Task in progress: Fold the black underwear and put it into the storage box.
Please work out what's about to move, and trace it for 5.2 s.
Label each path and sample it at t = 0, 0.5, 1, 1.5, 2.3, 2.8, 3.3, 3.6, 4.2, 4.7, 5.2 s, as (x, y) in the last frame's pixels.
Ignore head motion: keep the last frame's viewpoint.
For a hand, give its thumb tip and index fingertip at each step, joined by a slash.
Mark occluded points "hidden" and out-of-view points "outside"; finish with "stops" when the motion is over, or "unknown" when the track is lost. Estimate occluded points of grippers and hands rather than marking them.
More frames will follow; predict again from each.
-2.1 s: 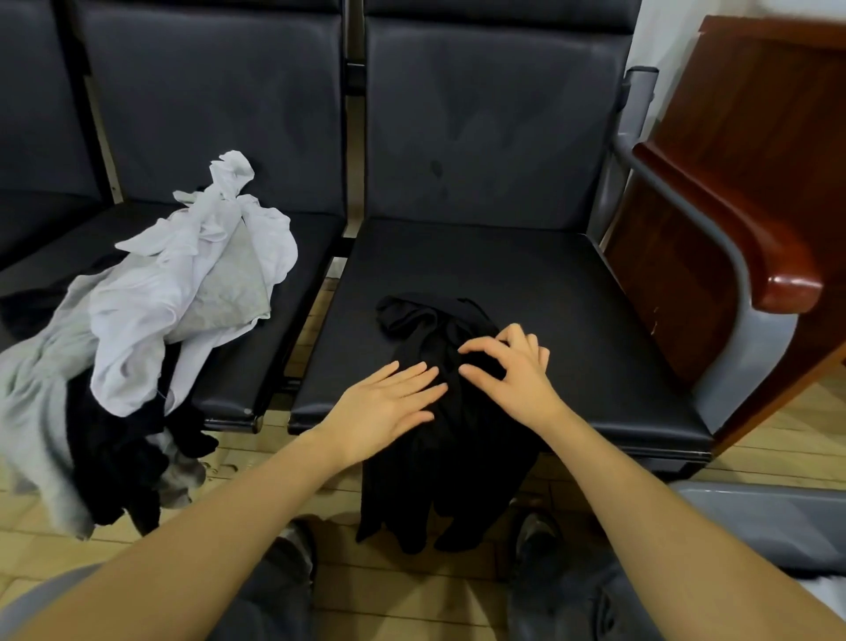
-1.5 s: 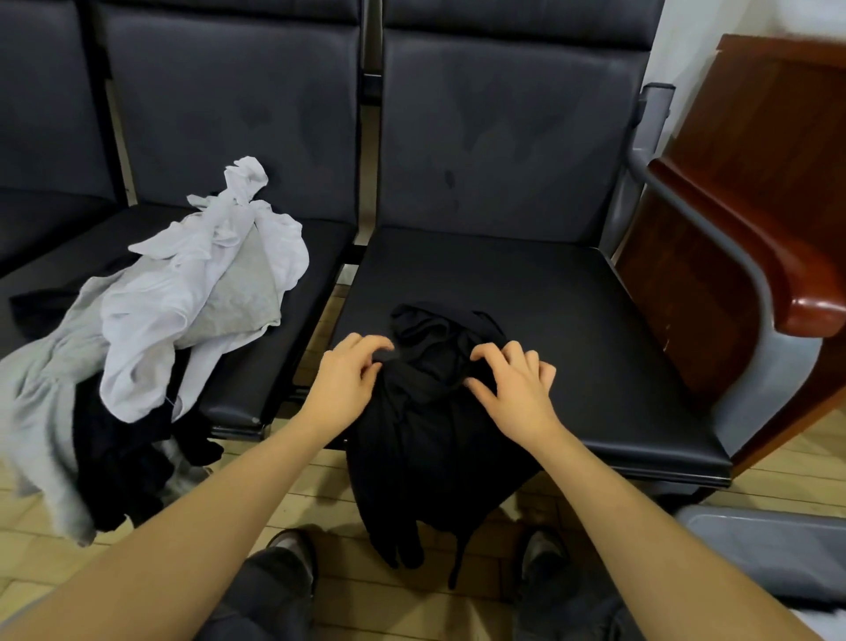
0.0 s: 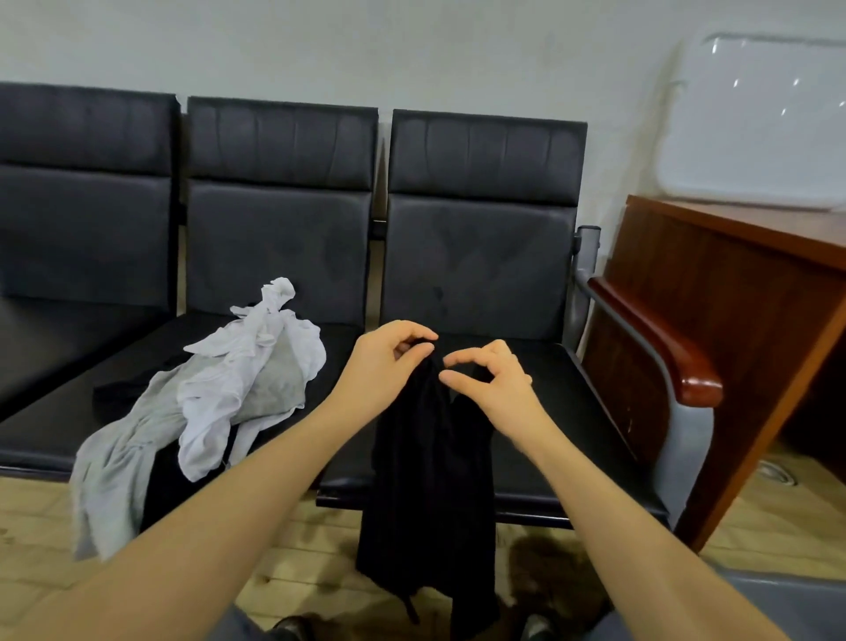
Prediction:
black underwear: (431, 482) (455, 489) (459, 494) (459, 471) (479, 482) (485, 507) (472, 477) (473, 501) (470, 495) (462, 511) (468, 460)
left hand: (428, 346)/(438, 336) (448, 368)/(451, 361) (413, 354)/(411, 359) (348, 321)/(372, 319) (344, 300)/(360, 298) (392, 358)/(384, 354) (362, 350)/(361, 350) (377, 379)/(384, 369) (350, 390)/(372, 394) (369, 408)/(362, 407) (360, 348)/(352, 352)
right hand: (438, 371)/(441, 363) (456, 365)/(458, 359) (527, 379)/(512, 370) (605, 344)/(594, 342) (687, 329)/(653, 321) (675, 354)/(655, 347) (619, 389)/(609, 380) (631, 395)/(619, 387) (622, 406)/(589, 398) (581, 437)/(582, 430) (620, 355)/(616, 355)

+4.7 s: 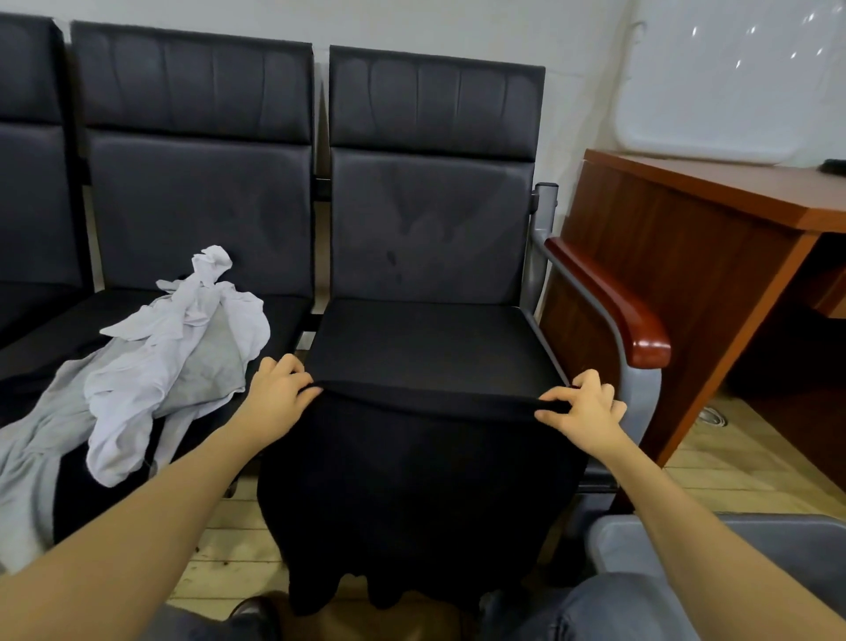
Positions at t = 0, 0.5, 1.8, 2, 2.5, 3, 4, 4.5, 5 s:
black underwear: (416, 489) (418, 443) (443, 379) (440, 408) (440, 387) (440, 385) (444, 416) (440, 421) (442, 407)
left hand: (314, 390)/(306, 389) (296, 327)/(285, 332) (336, 297)/(327, 312) (334, 348)/(325, 363) (353, 324)/(346, 327) (400, 359)/(394, 346) (333, 384)/(319, 368) (326, 366)/(318, 367) (321, 336)/(321, 331)
right hand: (535, 406)/(536, 399) (573, 323)/(569, 324) (551, 316)/(559, 313) (551, 365)/(557, 367) (517, 337)/(526, 336) (478, 348)/(481, 339) (384, 376)/(386, 362) (382, 365)/(379, 362) (395, 353)/(390, 350)

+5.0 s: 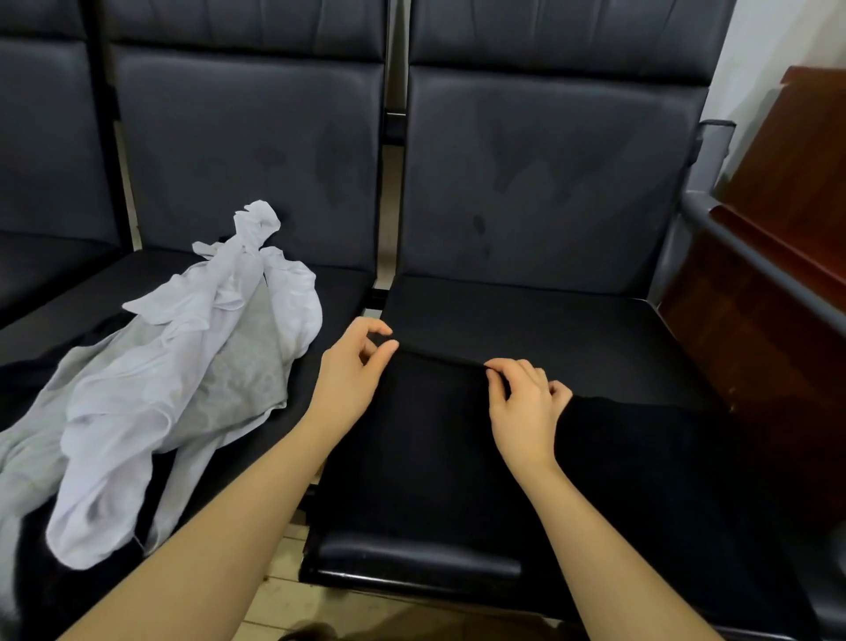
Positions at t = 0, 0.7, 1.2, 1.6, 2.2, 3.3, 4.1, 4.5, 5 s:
black underwear: (568, 469) (522, 478) (532, 493) (533, 493) (548, 481) (572, 503) (637, 519) (613, 513) (618, 517)
left hand: (391, 341)/(391, 334) (418, 402)/(400, 367) (383, 400)/(362, 367) (372, 397)/(348, 387) (406, 411)/(366, 379) (389, 362)/(384, 344) (699, 409)/(697, 371) (574, 434)/(569, 403) (601, 452)/(599, 409)
right hand: (493, 371)/(485, 365) (503, 420)/(505, 390) (498, 430)/(497, 397) (497, 427)/(494, 396) (527, 419)/(515, 390) (445, 429)/(446, 403) (717, 443)/(680, 432) (661, 427)/(677, 414) (691, 425)/(707, 392)

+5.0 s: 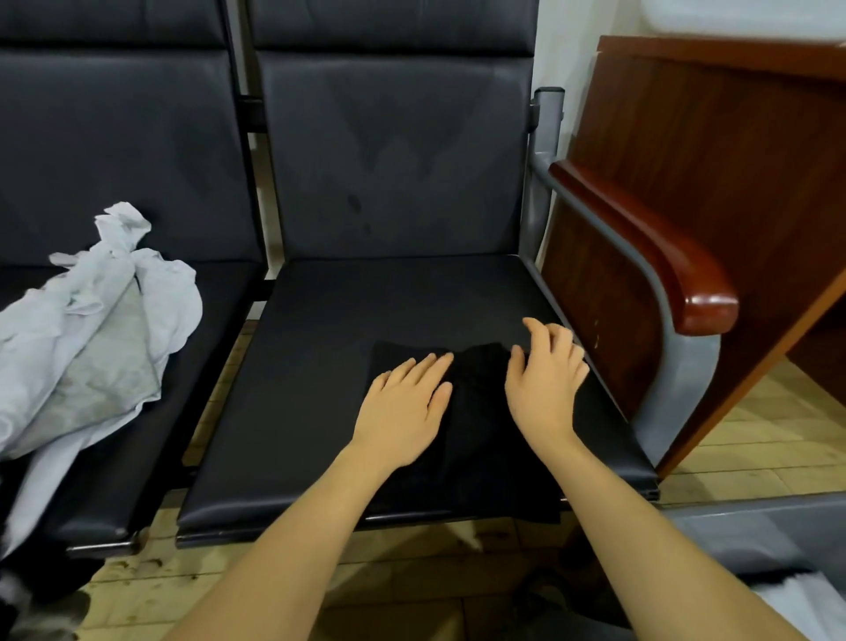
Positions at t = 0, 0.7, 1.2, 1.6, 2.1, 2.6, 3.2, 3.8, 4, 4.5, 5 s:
black underwear: (465, 434) (450, 405) (444, 405) (432, 399) (438, 416) (438, 416) (446, 426) (442, 446) (467, 444) (766, 497) outside
left hand: (446, 382)/(447, 348) (419, 363)/(429, 350) (405, 362)/(410, 350) (413, 437)/(402, 382) (427, 457)/(422, 396) (393, 468)/(403, 429) (369, 384)/(353, 356) (401, 397)/(402, 359) (421, 382)/(418, 331) (708, 417)/(710, 326) outside/(826, 507)
right hand: (519, 347)/(530, 318) (459, 360)/(451, 331) (468, 347)/(472, 331) (412, 390)/(448, 346) (532, 436)/(556, 382) (495, 448)/(510, 408) (519, 393)/(533, 371) (495, 402)/(479, 365) (532, 385)/(517, 346) outside outside

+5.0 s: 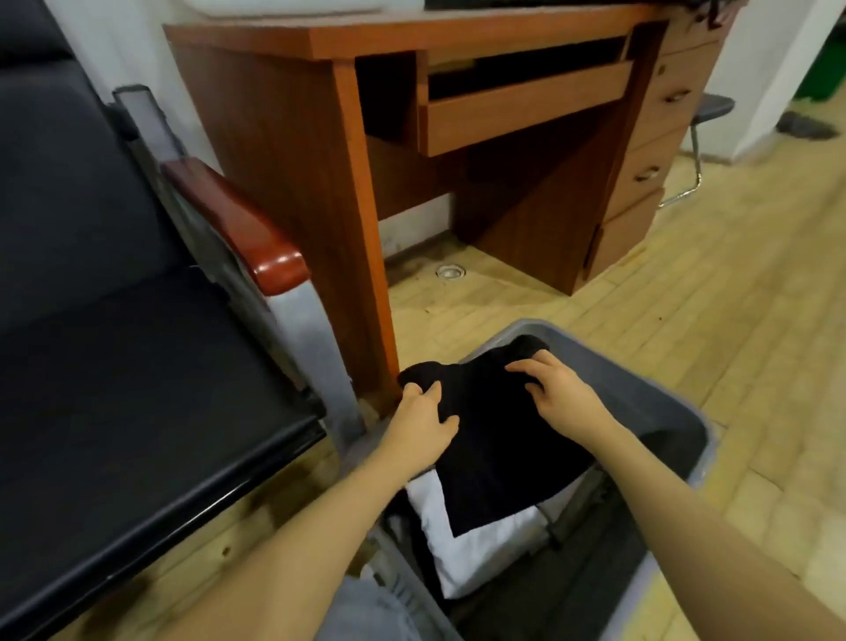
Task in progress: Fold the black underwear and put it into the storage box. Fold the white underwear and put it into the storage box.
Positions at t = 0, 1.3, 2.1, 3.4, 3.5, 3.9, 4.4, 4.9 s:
black underwear: (496, 436) (534, 453) hidden hidden hidden hidden hidden hidden
left hand: (456, 410)/(433, 369) (494, 398)/(490, 370) outside outside outside outside outside outside
right hand: (526, 379)/(506, 362) (533, 382)/(524, 365) outside outside outside outside outside outside

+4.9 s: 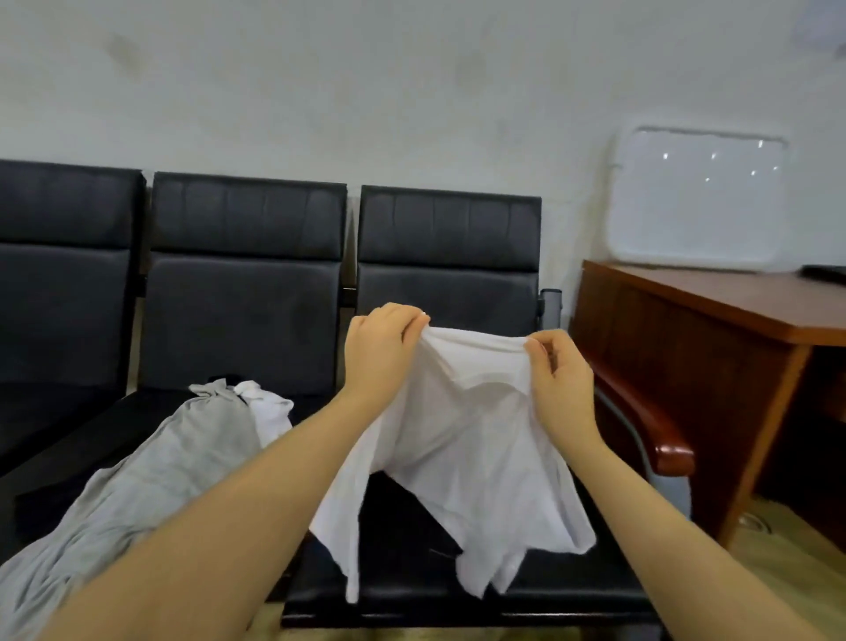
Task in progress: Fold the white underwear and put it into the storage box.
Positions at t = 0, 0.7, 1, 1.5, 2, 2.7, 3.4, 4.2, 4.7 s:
white underwear: (469, 443) (470, 498) (453, 535) (462, 546) (466, 529) (459, 543) (457, 542) (477, 438) (435, 492)
left hand: (417, 316)/(423, 319) (411, 380)/(415, 383) (396, 460)/(395, 466) (443, 510)/(444, 504) (421, 477)/(427, 477) (429, 524)/(431, 497) (399, 463)/(405, 457) (437, 353)/(439, 359) (384, 382)/(393, 385)
right hand: (533, 343)/(524, 351) (514, 398)/(503, 390) (473, 462)/(463, 463) (466, 500)/(458, 496) (479, 477)/(470, 477) (475, 492)/(466, 495) (484, 507)/(480, 488) (536, 362)/(524, 362) (451, 448)/(446, 443)

